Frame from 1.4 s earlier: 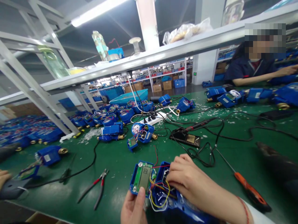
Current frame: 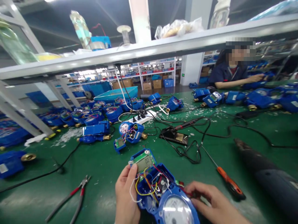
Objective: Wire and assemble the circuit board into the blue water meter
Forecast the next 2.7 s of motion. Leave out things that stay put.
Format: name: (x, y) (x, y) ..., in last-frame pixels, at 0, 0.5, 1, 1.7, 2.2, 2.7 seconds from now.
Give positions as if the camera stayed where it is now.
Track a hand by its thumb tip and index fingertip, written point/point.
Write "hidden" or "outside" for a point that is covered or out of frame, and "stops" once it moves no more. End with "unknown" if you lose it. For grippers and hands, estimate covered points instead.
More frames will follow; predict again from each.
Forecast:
blue water meter with wired display board: (163, 198) (165, 196) (164, 204) (164, 202) (163, 209) (156, 154)
green battery with red and black leads: (182, 186) (184, 148) (182, 162) (160, 187) (136, 216) hidden
left hand: (139, 164)/(136, 165) (137, 177)/(134, 174) (137, 183)/(134, 176) (144, 169)/(144, 167) (145, 167)/(144, 171) (147, 169)/(147, 166)
right hand: (189, 196)/(187, 201) (194, 142)/(189, 141) (192, 147)/(186, 147) unknown

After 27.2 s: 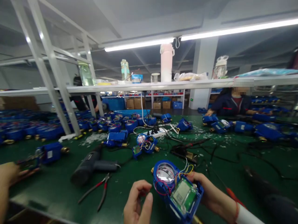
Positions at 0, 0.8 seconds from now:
blue water meter with wired display board: (176, 190) (174, 207)
right hand: (187, 178)/(184, 180) (175, 180)/(169, 174)

